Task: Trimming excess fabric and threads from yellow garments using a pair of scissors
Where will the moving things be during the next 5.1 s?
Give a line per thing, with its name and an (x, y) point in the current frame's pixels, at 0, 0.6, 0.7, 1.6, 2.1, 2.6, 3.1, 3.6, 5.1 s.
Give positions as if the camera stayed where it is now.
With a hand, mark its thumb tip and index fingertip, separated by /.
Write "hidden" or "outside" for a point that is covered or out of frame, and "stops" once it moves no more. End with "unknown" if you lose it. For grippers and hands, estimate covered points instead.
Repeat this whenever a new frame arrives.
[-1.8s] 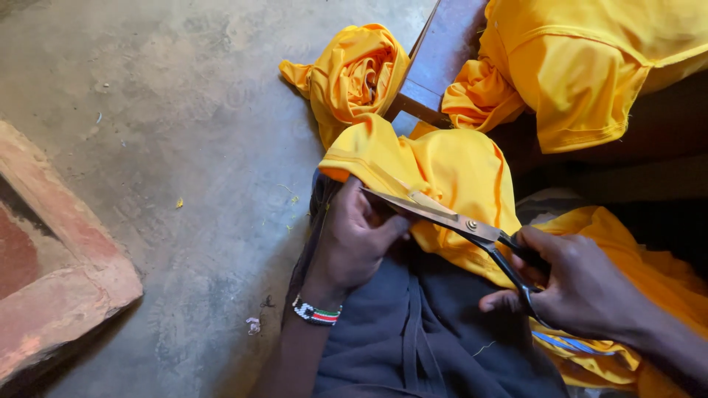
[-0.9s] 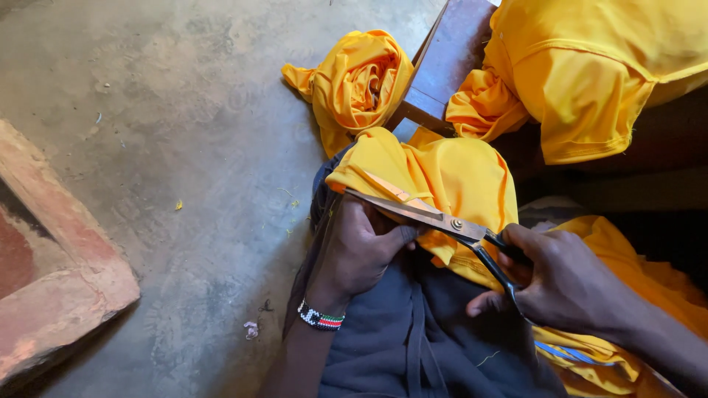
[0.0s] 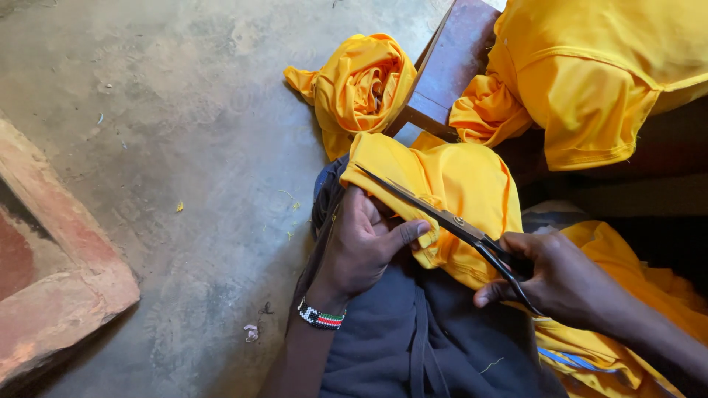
large black-handled scissors: (458, 223) (472, 236) (474, 239) (469, 231) (454, 217) (498, 151) (496, 131) (535, 122) (454, 187)
yellow shirt with blue stripes: (476, 201) (474, 202) (474, 202) (476, 201) (482, 197) (525, 263) (539, 258) (537, 252) (491, 247)
left hand: (424, 224)/(397, 188) (397, 218)/(383, 170) (398, 221)/(384, 169) (422, 226)/(399, 184) (433, 231)/(409, 199) (504, 260)/(497, 230) (565, 355)/(594, 343) (429, 183)/(425, 172) (330, 205)/(333, 200)
right hand: (472, 303)/(521, 280) (481, 329)/(542, 282) (482, 333)/(536, 283) (478, 315)/(539, 288) (463, 309)/(524, 266) (503, 229)/(534, 220) (496, 187)/(529, 187) (522, 180)/(548, 181) (495, 229)/(529, 211)

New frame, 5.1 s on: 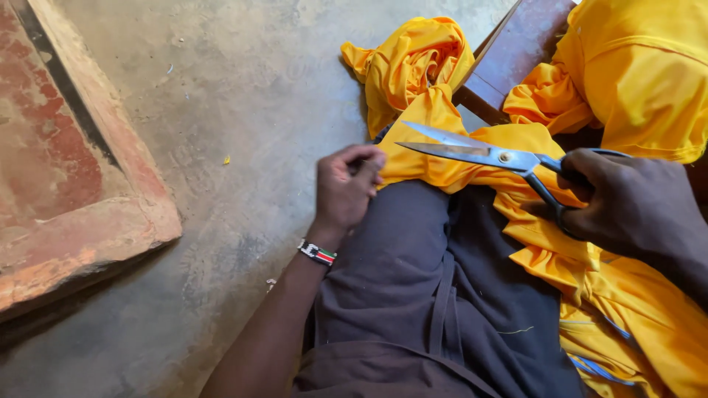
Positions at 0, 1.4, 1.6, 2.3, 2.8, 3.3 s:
large black-handled scissors: (504, 158) (505, 128) (504, 128) (502, 129) (507, 133) (499, 153)
yellow shirt with blue stripes: (531, 221) (490, 157) (492, 159) (482, 159) (484, 160) (496, 176)
left hand: (382, 156)/(385, 153) (406, 155)/(410, 114) (381, 179)/(383, 138) (395, 170)/(394, 171) (397, 178)/(396, 182) (377, 169)/(379, 174)
right hand: (540, 203)/(578, 190) (508, 176)/(548, 173) (515, 177)/(551, 171) (522, 178)/(551, 170) (524, 170)/(555, 179) (519, 203)/(570, 190)

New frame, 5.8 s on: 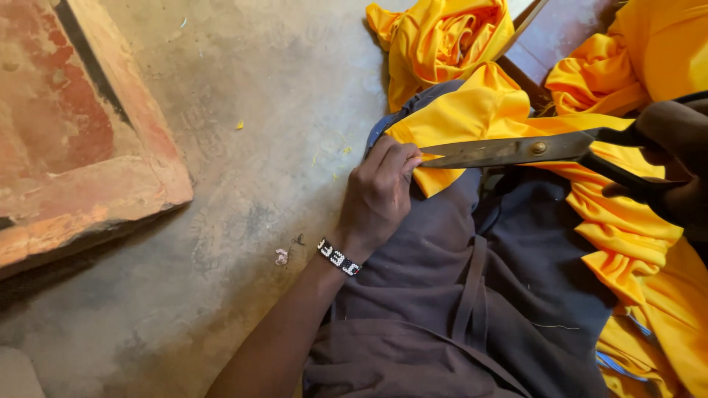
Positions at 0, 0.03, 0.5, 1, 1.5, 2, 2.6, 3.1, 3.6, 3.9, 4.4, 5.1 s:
large black-handled scissors: hidden hidden hidden (530, 153) (533, 155) (522, 152) (494, 141) (485, 124) (415, 107) (503, 57) (518, 36) (513, 56)
yellow shirt with blue stripes: (597, 205) (598, 206) (602, 203) (605, 219) (604, 221) (602, 220) (598, 222) (559, 153) (592, 172) (620, 175) (616, 169) (627, 168)
left hand: (419, 157)/(420, 154) (420, 158)/(420, 155) (420, 160)/(421, 159) (395, 139)/(400, 147) (407, 157)/(413, 144) (403, 144)/(403, 144) (402, 148)/(403, 149) (362, 143)/(368, 142) (395, 152)/(388, 101) (433, 145)/(459, 84) (458, 162)/(482, 95) (455, 146)/(453, 144)

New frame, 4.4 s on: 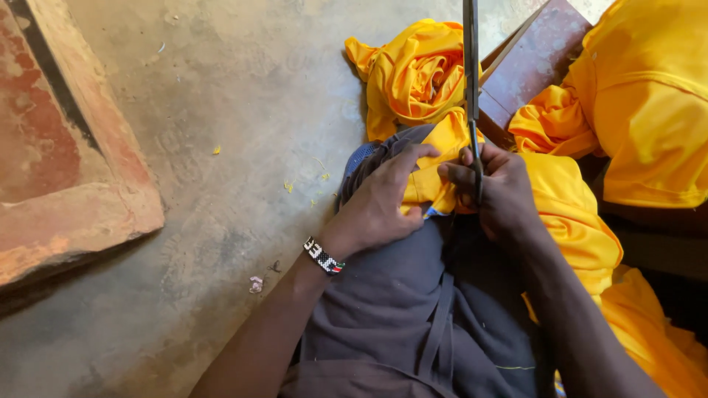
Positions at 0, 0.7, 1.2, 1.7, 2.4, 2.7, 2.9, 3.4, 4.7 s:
large black-handled scissors: (471, 88) (468, 104) (441, 127) (470, 180) (490, 198) (475, 191) (464, 141) (449, 116) (511, 139)
yellow shirt with blue stripes: (559, 216) (570, 213) (565, 234) (563, 287) (574, 287) (577, 282) (564, 269) (593, 234) (617, 211)
left hand: (417, 203)/(439, 143) (417, 186)/(415, 184) (399, 179)/(401, 180) (388, 175)/(389, 171) (395, 171)/(396, 171) (391, 166)/(392, 168) (318, 161)/(296, 136) (416, 202)/(421, 198) (466, 160)/(431, 106)
right hand: (440, 170)/(459, 166) (442, 169)/(460, 169) (432, 183)/(449, 182) (530, 236)/(548, 217) (527, 264)/(570, 232) (546, 233)/(555, 215) (478, 210)/(514, 196) (461, 188)/(484, 172) (496, 210)/(517, 205)

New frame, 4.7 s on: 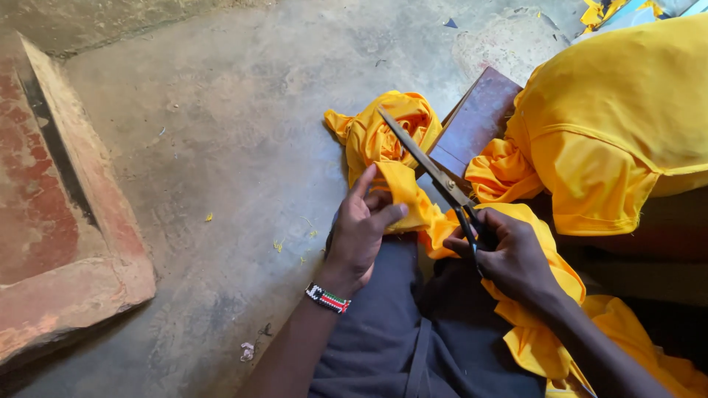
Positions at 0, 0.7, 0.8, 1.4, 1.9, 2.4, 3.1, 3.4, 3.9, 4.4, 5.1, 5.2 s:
large black-handled scissors: (448, 186) (451, 196) (456, 199) (476, 232) (453, 223) (455, 222) (459, 222) (472, 225) (471, 229) (461, 222) (474, 235) (473, 236)
yellow shirt with blue stripes: (537, 238) (517, 220) (510, 218) (500, 222) (505, 221) (505, 220) (508, 218) (510, 220) (512, 220) (501, 215) (507, 223) (509, 224)
left hand: (408, 207)/(379, 165) (426, 207)/(397, 156) (425, 201)/(401, 151) (410, 204)/(354, 144) (418, 215)/(368, 150) (416, 200)/(392, 159) (426, 210)/(402, 163) (415, 197)/(412, 176) (432, 216)/(409, 182) (421, 209)/(410, 182) (398, 194)/(380, 159) (396, 194)/(378, 160)
right hand: (446, 247)/(464, 242) (460, 254)/(476, 247) (457, 255)/(485, 254) (482, 295)/(523, 288) (454, 292)/(497, 275) (456, 295)/(497, 284) (461, 300)/(510, 278) (479, 295)/(514, 288) (474, 304)/(525, 281) (471, 292)/(510, 279) (479, 314)/(526, 291) (477, 313)/(525, 291)

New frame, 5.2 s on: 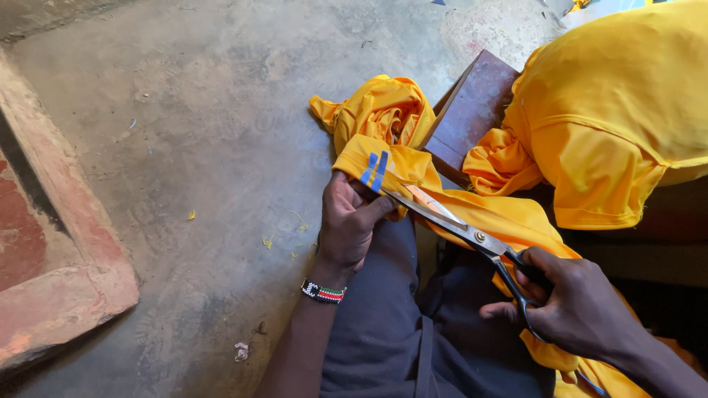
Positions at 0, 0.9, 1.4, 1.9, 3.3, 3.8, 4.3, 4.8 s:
large black-handled scissors: (479, 237) (468, 217) (469, 214) (465, 214) (489, 232) (487, 234) (469, 227) (512, 205)
yellow shirt with blue stripes: (522, 229) (512, 216) (515, 216) (516, 215) (525, 228) (527, 229) (529, 226) (497, 240)
left hand: (399, 198)/(377, 159) (410, 200)/(406, 175) (429, 209)/(405, 178) (435, 214)/(418, 182) (441, 213)/(431, 188) (455, 228)/(435, 196) (455, 238)/(445, 209) (312, 186)/(293, 165)
right hand: (486, 319)/(534, 294) (477, 298)/(526, 272) (475, 285)/(518, 273) (476, 286)/(526, 269) (493, 318)/(550, 290) (497, 307)/(550, 289) (477, 307)/(523, 275) (507, 268)/(548, 265)

